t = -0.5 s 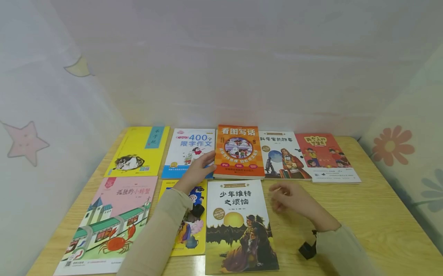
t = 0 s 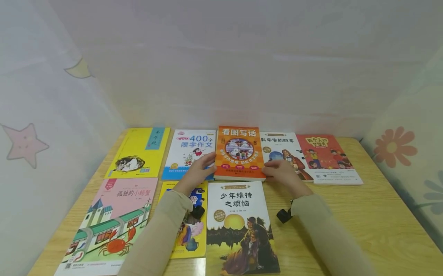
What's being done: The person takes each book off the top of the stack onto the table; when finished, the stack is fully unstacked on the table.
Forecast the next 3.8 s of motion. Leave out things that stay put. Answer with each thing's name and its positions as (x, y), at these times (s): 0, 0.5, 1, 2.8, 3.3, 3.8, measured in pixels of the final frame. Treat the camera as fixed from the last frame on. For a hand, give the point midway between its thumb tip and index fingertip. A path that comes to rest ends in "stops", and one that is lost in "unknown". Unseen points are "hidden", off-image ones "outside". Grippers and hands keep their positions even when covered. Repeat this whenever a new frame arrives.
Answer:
orange picture-writing book: (239, 151) (239, 151) (241, 151) hidden hidden (301, 224)

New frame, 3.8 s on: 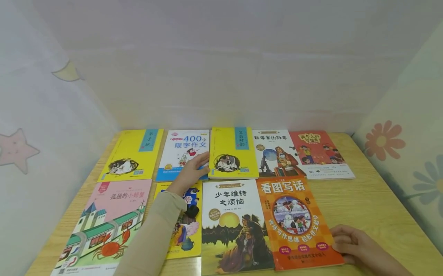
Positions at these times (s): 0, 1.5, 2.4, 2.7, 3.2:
right hand: (324, 239) (254, 165) (254, 160) (254, 156) unknown

